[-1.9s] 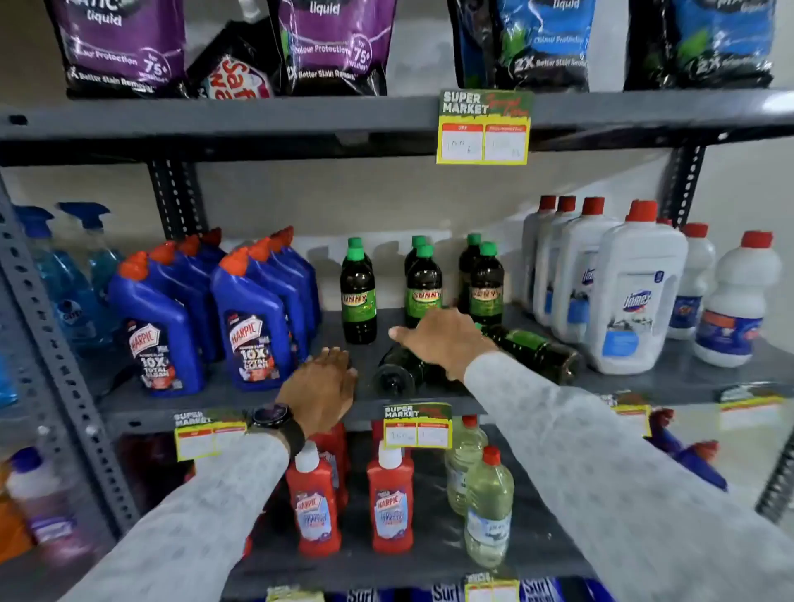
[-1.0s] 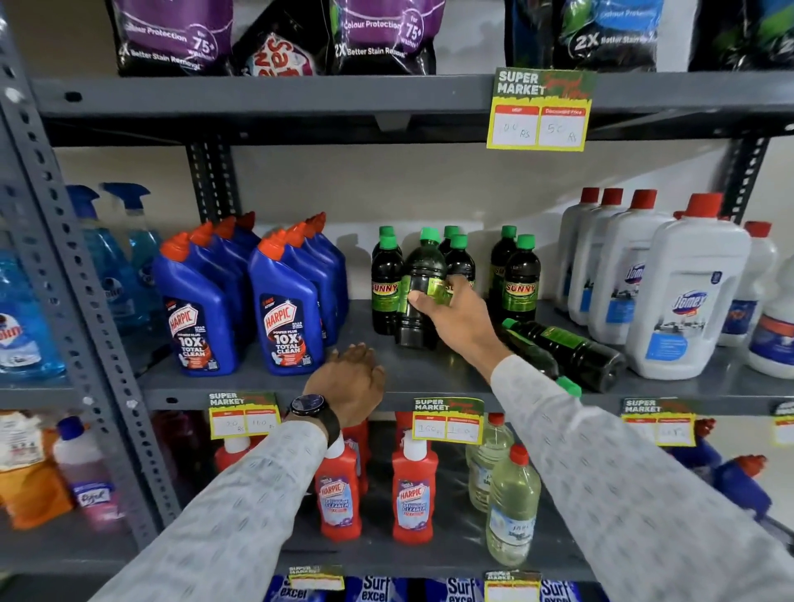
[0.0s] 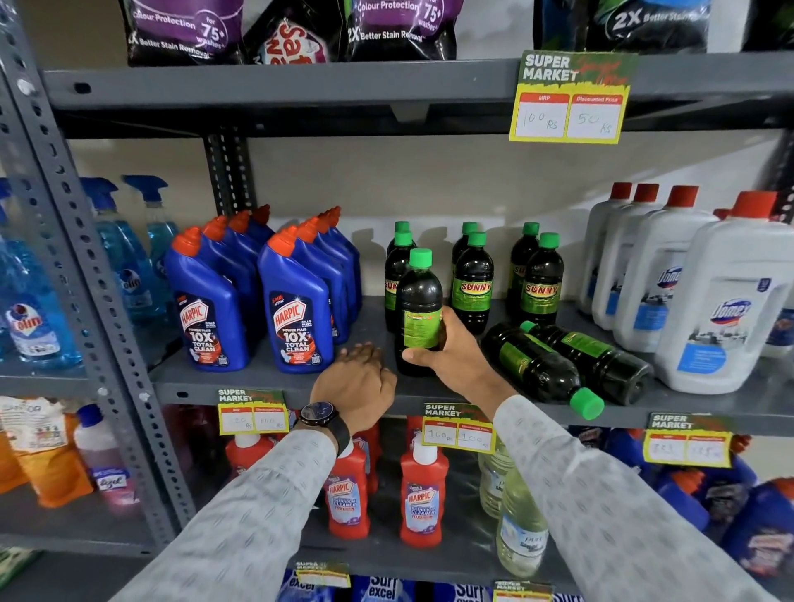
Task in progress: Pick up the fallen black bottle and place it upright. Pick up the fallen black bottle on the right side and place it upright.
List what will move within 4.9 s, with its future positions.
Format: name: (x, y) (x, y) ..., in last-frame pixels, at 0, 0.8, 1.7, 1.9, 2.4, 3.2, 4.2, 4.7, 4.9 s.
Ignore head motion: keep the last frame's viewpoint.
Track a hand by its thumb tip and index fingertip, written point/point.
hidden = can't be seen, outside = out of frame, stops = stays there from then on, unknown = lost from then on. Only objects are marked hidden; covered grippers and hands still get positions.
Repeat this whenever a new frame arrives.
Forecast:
black Sunny bottle with green cap: (536, 366) (536, 366) (536, 366) (536, 366) (552, 366) (496, 312) stops
right hand: (398, 359)/(418, 316) (406, 357)/(422, 312) (501, 306)/(512, 274) (584, 338)/(596, 342) (581, 370)/(585, 375) (489, 267)/(491, 270) (469, 345)/(493, 304) (471, 346)/(495, 308) (463, 349)/(493, 311)

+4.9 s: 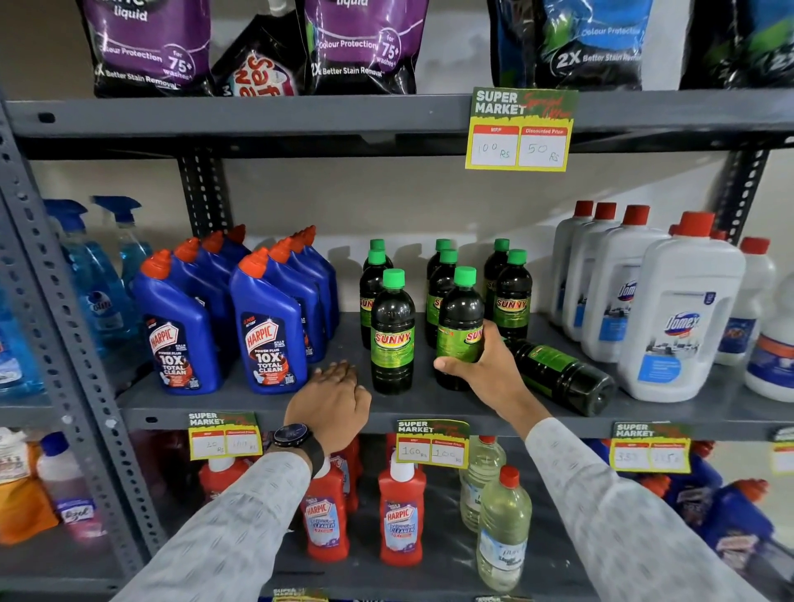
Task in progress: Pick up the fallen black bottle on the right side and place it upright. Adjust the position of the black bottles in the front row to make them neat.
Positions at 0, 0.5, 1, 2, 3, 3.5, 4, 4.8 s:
black Sunny bottle with green cap: (560, 372) (560, 372) (560, 372) (551, 314) (534, 336) stops
left hand: (358, 388)/(352, 368) (358, 388)/(352, 368) (359, 384)/(353, 366) (361, 378)/(352, 359) (365, 381)/(357, 361) (364, 380)/(358, 362) (363, 380)/(357, 360) (410, 383)/(384, 335)
right hand: (435, 365)/(464, 326) (433, 370)/(465, 330) (445, 348)/(476, 319) (518, 292)/(547, 308) (520, 367)/(536, 322) (510, 367)/(537, 323) (500, 364)/(553, 323) (441, 374)/(477, 335)

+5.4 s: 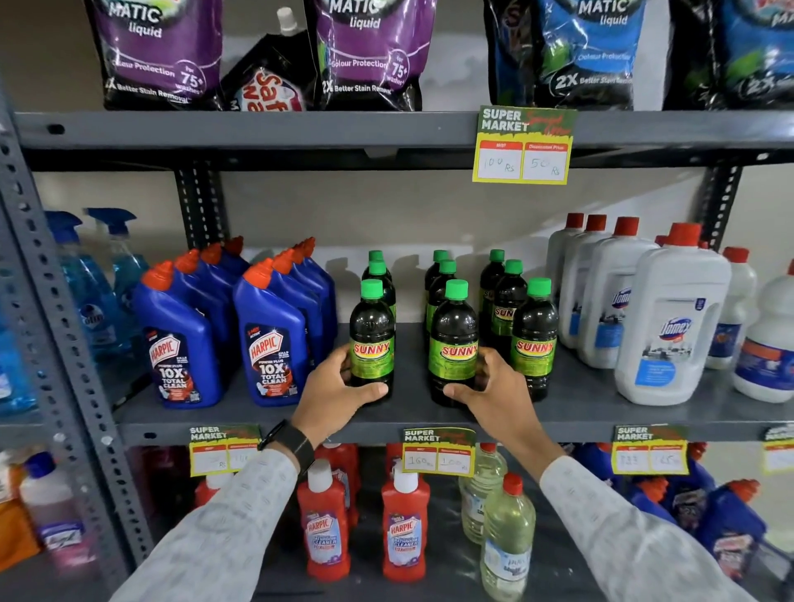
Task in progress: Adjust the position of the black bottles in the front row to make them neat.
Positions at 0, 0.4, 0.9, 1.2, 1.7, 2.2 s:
left hand: (385, 391)/(365, 346) (385, 392)/(364, 347) (381, 405)/(345, 378) (379, 411)/(344, 400) (379, 407)/(344, 394) (375, 393)/(338, 362)
right hand: (445, 388)/(470, 349) (445, 389)/(471, 350) (531, 375)/(572, 341) (515, 384)/(549, 351) (527, 384)/(559, 352) (537, 370)/(580, 327)

